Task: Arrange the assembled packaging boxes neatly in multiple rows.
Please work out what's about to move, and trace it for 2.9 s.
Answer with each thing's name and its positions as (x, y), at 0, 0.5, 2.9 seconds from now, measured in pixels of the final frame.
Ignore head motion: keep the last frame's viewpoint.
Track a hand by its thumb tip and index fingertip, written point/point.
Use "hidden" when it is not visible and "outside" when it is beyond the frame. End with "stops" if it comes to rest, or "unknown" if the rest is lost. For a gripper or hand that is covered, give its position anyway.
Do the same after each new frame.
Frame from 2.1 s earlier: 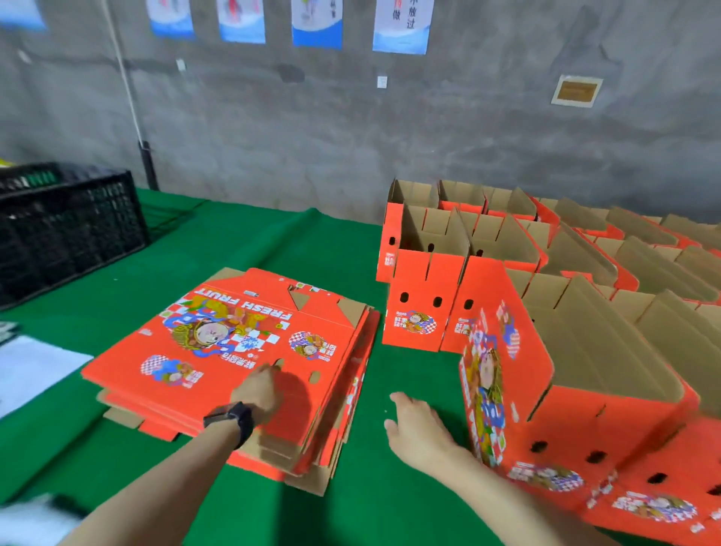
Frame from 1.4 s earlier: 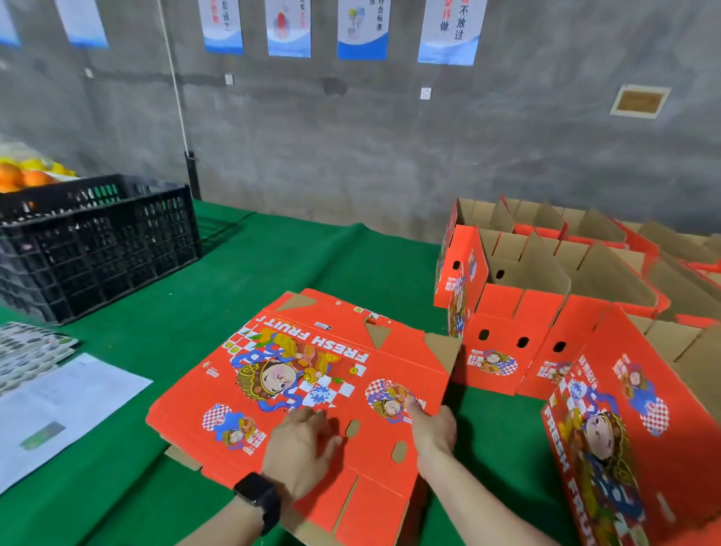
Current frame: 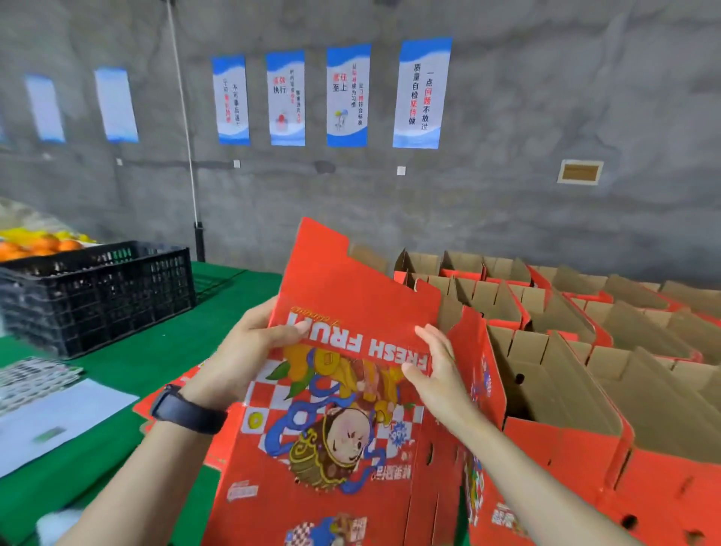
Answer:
red fruit packaging box: (344, 405) (310, 412) outside
left hand: (310, 328)/(321, 308) (221, 360)/(236, 321) (343, 453)/(355, 421)
right hand: (405, 364)/(414, 328) (409, 356)/(417, 335) (633, 510)/outside

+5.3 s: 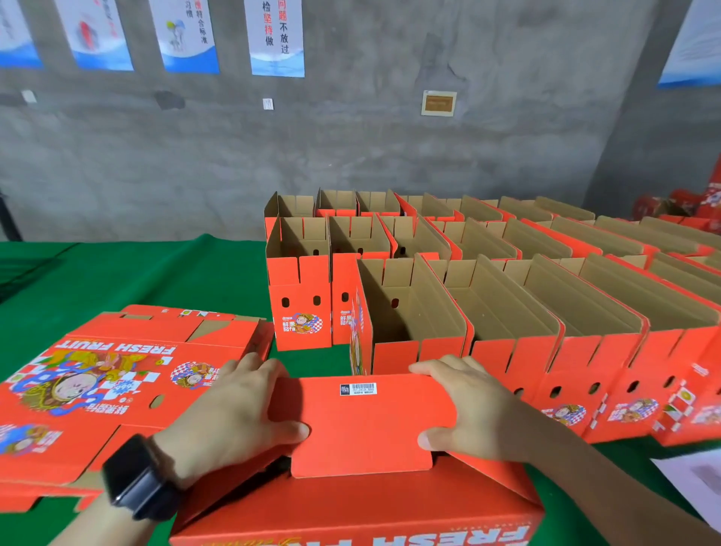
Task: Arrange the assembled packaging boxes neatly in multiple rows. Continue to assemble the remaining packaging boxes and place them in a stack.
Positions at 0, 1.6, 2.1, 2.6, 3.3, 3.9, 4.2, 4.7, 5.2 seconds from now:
red fruit packaging box: (358, 467) hidden (167, 314) (155, 216) (308, 180) (556, 170) (617, 168) (603, 176) (601, 163)

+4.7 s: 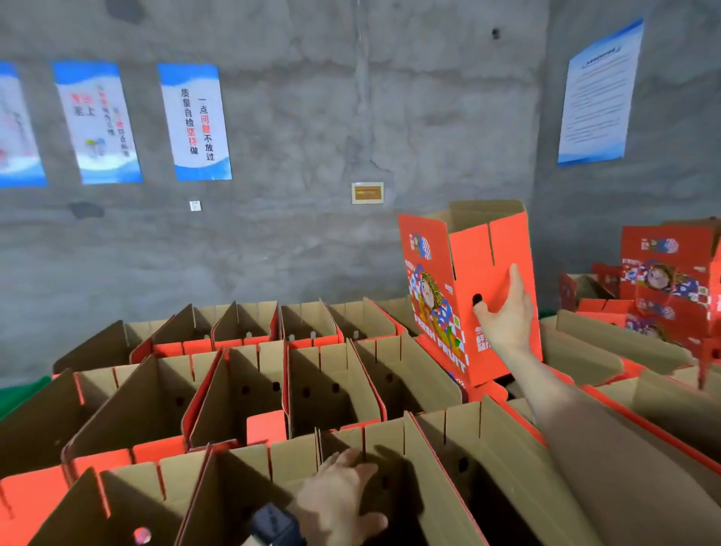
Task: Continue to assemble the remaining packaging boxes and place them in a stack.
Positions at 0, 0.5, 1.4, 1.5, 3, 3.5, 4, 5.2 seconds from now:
red fruit packaging box: (467, 293) (461, 276) (458, 286) (458, 286) (447, 299) stops
red fruit packaging box: (257, 495) (257, 495) (257, 495) (257, 495) outside outside outside (77, 442)
red fruit packaging box: (124, 512) (124, 512) (124, 512) (124, 512) outside outside outside outside
left hand: (381, 505)/(382, 455) (384, 506)/(382, 452) (358, 487)/(363, 440) (339, 473)/(351, 431) outside outside outside/(97, 502) (144, 355)/(122, 300)
right hand: (482, 303)/(517, 268) (483, 293)/(515, 261) (448, 318)/(469, 286) (445, 326)/(465, 294) outside outside outside (244, 413)/(307, 374)

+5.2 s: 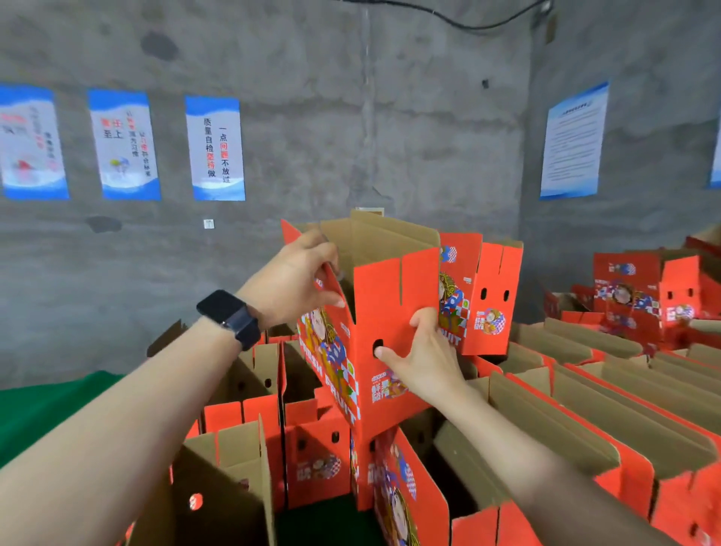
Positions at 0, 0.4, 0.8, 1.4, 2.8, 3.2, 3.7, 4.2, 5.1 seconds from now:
red fruit packaging box: (366, 321) (404, 277) (421, 295) (426, 298) stops
red fruit packaging box: (214, 495) (214, 495) (214, 495) (214, 495) (292, 355) (322, 323) (356, 288) (372, 310) (380, 300)
left hand: (342, 304)/(332, 276) (356, 341)/(351, 300) (306, 394)/(303, 378) (290, 421)/(288, 402) (197, 294)/(203, 306) (251, 251)/(258, 258) (337, 275)/(340, 267) (355, 329)/(351, 311) (266, 409)/(273, 364)
right hand: (372, 347)/(409, 324) (415, 304)/(435, 291) (421, 301)/(438, 303) (333, 336)/(337, 324) (360, 295)/(366, 300) (337, 354)/(359, 337) (360, 311)/(379, 302) (370, 311)/(385, 305) (345, 336)/(356, 314)

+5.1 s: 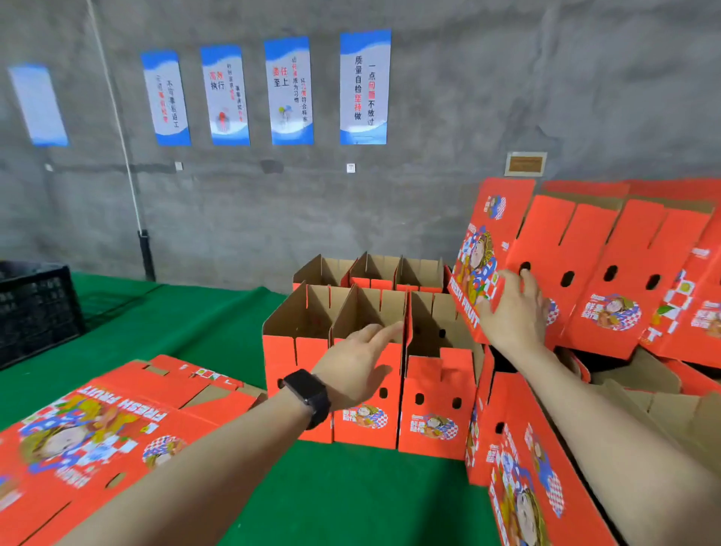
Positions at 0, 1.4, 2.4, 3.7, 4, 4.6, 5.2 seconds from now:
red fruit packaging box: (107, 439) outside (120, 455) (90, 525) (119, 532) outside outside
left hand: (388, 363)/(400, 317) (63, 490)/(61, 528) (153, 342)/(151, 361) (174, 404)/(187, 396) (187, 382)/(208, 397) (202, 376)/(183, 425) (191, 454)/(204, 385)
right hand: (487, 301)/(505, 278) (176, 435)/(179, 435) (400, 454)/(392, 440) (352, 397)/(363, 446) (365, 412)/(392, 444) (399, 447)/(399, 472) (401, 488)/(421, 433)

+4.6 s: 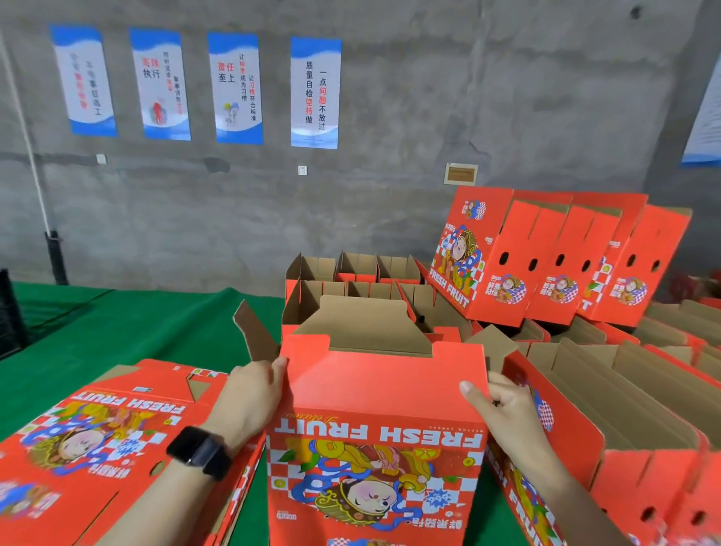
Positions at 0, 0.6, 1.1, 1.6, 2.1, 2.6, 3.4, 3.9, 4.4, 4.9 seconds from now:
red fruit packaging box: (377, 433) (378, 466) (375, 460) (376, 456) (373, 456) (375, 467) (371, 476) (372, 457) (373, 437) (379, 439)
left hand: (281, 349)/(271, 392) (278, 417)/(281, 358) (317, 409)/(298, 337) (312, 407)/(306, 342) (315, 383)/(316, 373) (319, 371)/(335, 375) (336, 387)/(323, 356) unknown
right hand: (460, 383)/(457, 404) (455, 417)/(463, 377) (453, 420)/(468, 357) (425, 351)/(412, 337) (411, 392)/(408, 352) (420, 380)/(419, 386) (412, 397)/(403, 362) unknown

